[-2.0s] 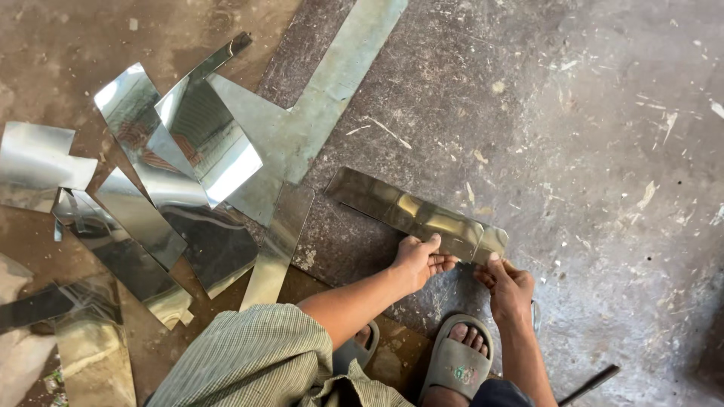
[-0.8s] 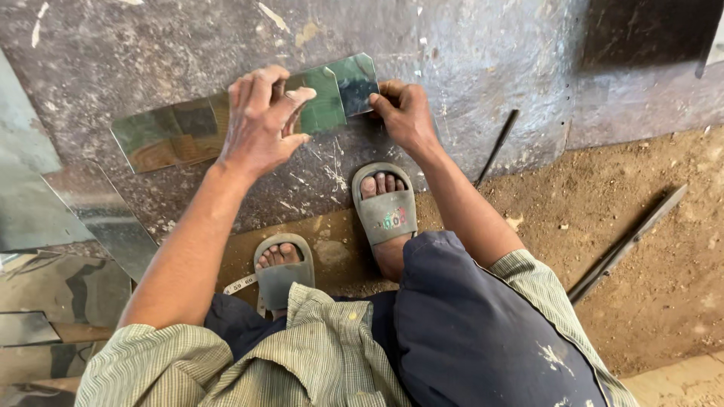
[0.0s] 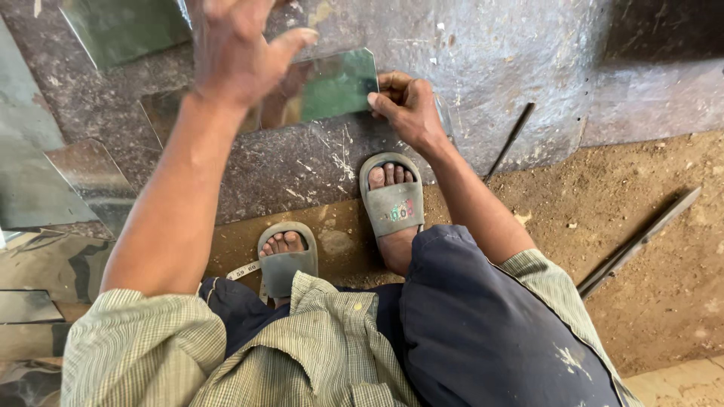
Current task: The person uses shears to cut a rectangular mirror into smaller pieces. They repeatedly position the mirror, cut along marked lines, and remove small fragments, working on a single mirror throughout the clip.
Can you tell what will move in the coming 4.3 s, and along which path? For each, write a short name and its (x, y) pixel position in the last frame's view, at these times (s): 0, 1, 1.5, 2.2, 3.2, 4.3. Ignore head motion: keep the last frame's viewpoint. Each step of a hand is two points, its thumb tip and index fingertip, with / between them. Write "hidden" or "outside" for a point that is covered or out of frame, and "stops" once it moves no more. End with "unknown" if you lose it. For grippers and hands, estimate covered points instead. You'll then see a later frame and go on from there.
long mirror-finish strip: (262, 99) (265, 83) (260, 85) (258, 86) (266, 80) (268, 94)
large dark metal shears: (446, 122) (446, 122) hidden hidden hidden (451, 159)
left hand: (311, 39)/(298, 2) (354, 67)/(370, 47) (346, 104)/(350, 94) (349, 98)/(354, 95) (373, 102)/(363, 95) (366, 88)/(365, 79)
right hand: (372, 97)/(370, 87) (378, 98)/(387, 67) (378, 99)/(383, 77) (378, 97)/(382, 76) (385, 76)/(387, 74) (452, 202)/(469, 197)

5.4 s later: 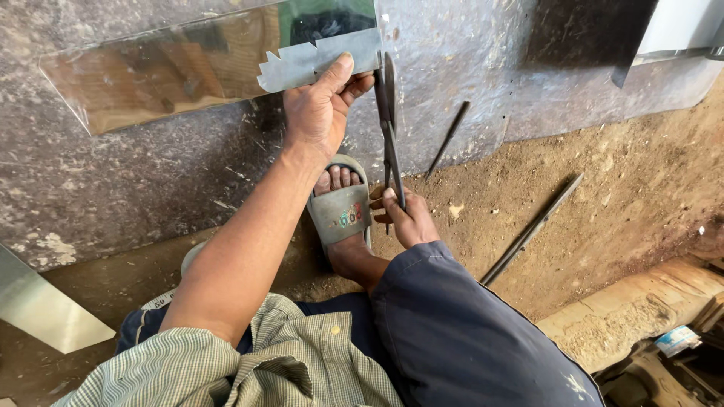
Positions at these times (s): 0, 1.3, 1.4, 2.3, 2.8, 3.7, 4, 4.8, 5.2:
long mirror-finish strip: (215, 62) (221, 67) (223, 68) (294, 77) (307, 89) (308, 89) (308, 91) (227, 11) (211, 11)
small notched metal template: (319, 61) (324, 68) (325, 69) (272, 65) (278, 84) (277, 82) (282, 77) (297, 61) (287, 69)
large dark metal shears: (388, 136) (390, 130) (391, 131) (388, 174) (365, 165) (364, 163) (362, 161) (433, 191) (433, 191)
left hand: (344, 62)/(342, 50) (352, 72)/(352, 60) (353, 74)/(354, 63) (276, 54)/(265, 50) (262, 55)/(270, 67) (264, 55)/(272, 66) (270, 57)/(278, 69) (299, 64)/(295, 59) (289, 71)/(286, 66)
right hand: (385, 191)/(377, 195) (383, 170)/(385, 195) (381, 170)/(387, 199) (405, 204)/(401, 191) (381, 189)/(384, 192) (381, 188)/(390, 196) (381, 190)/(385, 170) (372, 113)/(364, 117) (377, 102)/(375, 104)

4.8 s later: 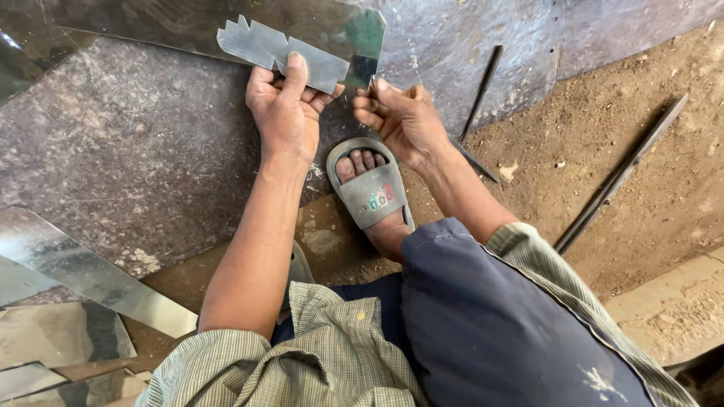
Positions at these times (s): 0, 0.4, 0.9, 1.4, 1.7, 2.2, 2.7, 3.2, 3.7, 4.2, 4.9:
long mirror-finish strip: (215, 25) (204, 30) (227, 17) (275, 14) (127, 24) (195, 59) (184, 65) (185, 69) (187, 70) (183, 67) (200, 94)
small notched metal template: (283, 55) (278, 67) (285, 105) (282, 131) (282, 131) (300, 132) (300, 56) (301, 60) (300, 59) (299, 57) (296, 77)
left hand: (294, 56)/(292, 51) (288, 65)/(286, 60) (292, 102)/(310, 108) (194, 24)/outside (174, 74)/(182, 64) (291, 130)/(302, 109) (294, 42)/(298, 8) (300, 83)/(304, 72) (304, 79)/(307, 73) (306, 74)/(312, 65) (323, 74)/(315, 63)
right hand: (385, 85)/(379, 91) (385, 72)/(384, 75) (366, 46)/(361, 61) (408, 59)/(386, 48) (336, 57)/(335, 33) (331, 43)/(336, 37) (333, 74)/(340, 37) (334, 73)/(338, 42) (338, 71)/(338, 42) (338, 47)/(342, 42) (373, 73)/(381, 60)

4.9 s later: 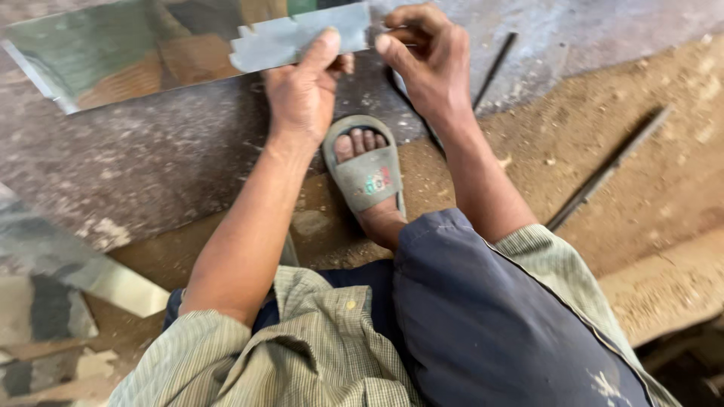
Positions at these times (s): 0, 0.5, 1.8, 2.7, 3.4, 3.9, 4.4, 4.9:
long mirror-finish strip: (187, 45) (190, 47) (221, 33) (210, 42) (293, 20) (299, 40) stops
small notched metal template: (301, 38) (299, 41) (332, 10) (316, 15) (253, 26) (253, 36) (259, 39) (262, 38)
large dark metal shears: (416, 111) (429, 126) (419, 89) (413, 96) (428, 130) (378, 108) (370, 105) (370, 99)
left hand: (330, 40)/(321, 26) (327, 41)/(325, 30) (372, 10)/(369, 4) (348, 9)/(346, 1) outside (235, 8)/(244, 23) (231, 6)/(244, 27) (230, 7)/(246, 29)
right hand: (382, 45)/(392, 33) (439, 149)/(448, 144) (413, 129)/(410, 148) (416, 150)/(405, 150) (444, 155)/(445, 157) (397, 126)/(408, 130) (393, 127)/(409, 128) (399, 117)/(416, 125)

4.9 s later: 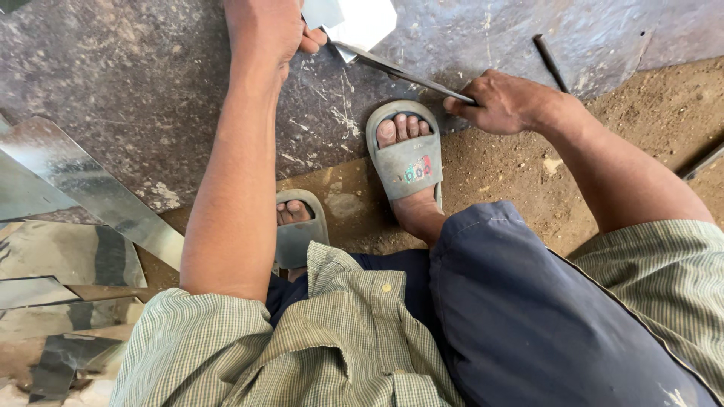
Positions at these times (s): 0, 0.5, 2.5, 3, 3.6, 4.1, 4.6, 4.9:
long mirror-finish strip: (360, 18) (361, 18) hidden outside outside outside outside (250, 400)
small notched metal template: (320, 11) (321, 12) hidden outside (218, 69) (213, 72) stops
large dark metal shears: (421, 81) (421, 89) (472, 114) (449, 60) stops
right hand: (450, 103)/(466, 113) (440, 108)/(452, 132) (469, 145)/(485, 158) (369, 37)/(367, 19) (382, 38)/(372, 34) (428, 91)/(416, 80) (443, 76)/(431, 79) (438, 80)/(427, 89)

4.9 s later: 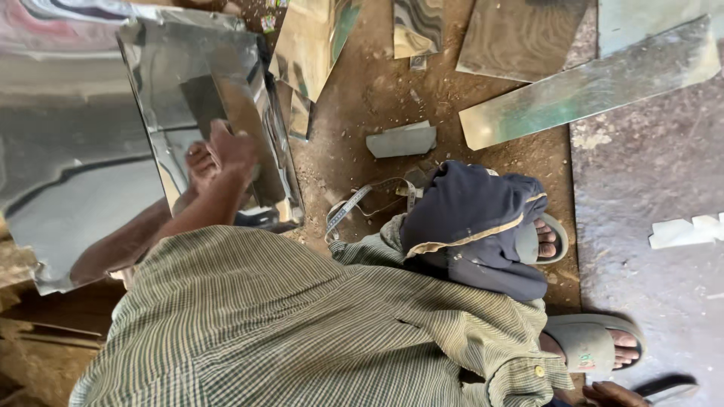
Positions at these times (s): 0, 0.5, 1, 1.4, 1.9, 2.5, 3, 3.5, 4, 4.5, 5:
long mirror-finish strip: outside outside outside outside outside outside (719, 229) outside stops
small notched metal template: (696, 231) (696, 231) (696, 231) (696, 231) (696, 231) (637, 224) (721, 301) (705, 312) stops
left hand: (240, 129)/(232, 125) (260, 162)/(255, 160) (389, 93)/(381, 83) outside outside (629, 230)/(673, 237) outside (700, 322)/(722, 331) (696, 319)/(711, 328) (701, 318)/(716, 328) (693, 313)/(705, 323)
right hand: (598, 363)/(577, 345) (628, 398)/(604, 370) (591, 406)/(580, 383) (722, 376)/outside outside outside (695, 332)/(717, 347) (667, 327)/(700, 337) (674, 332)/(706, 340) (677, 333)/(708, 342) (681, 333)/(708, 342)

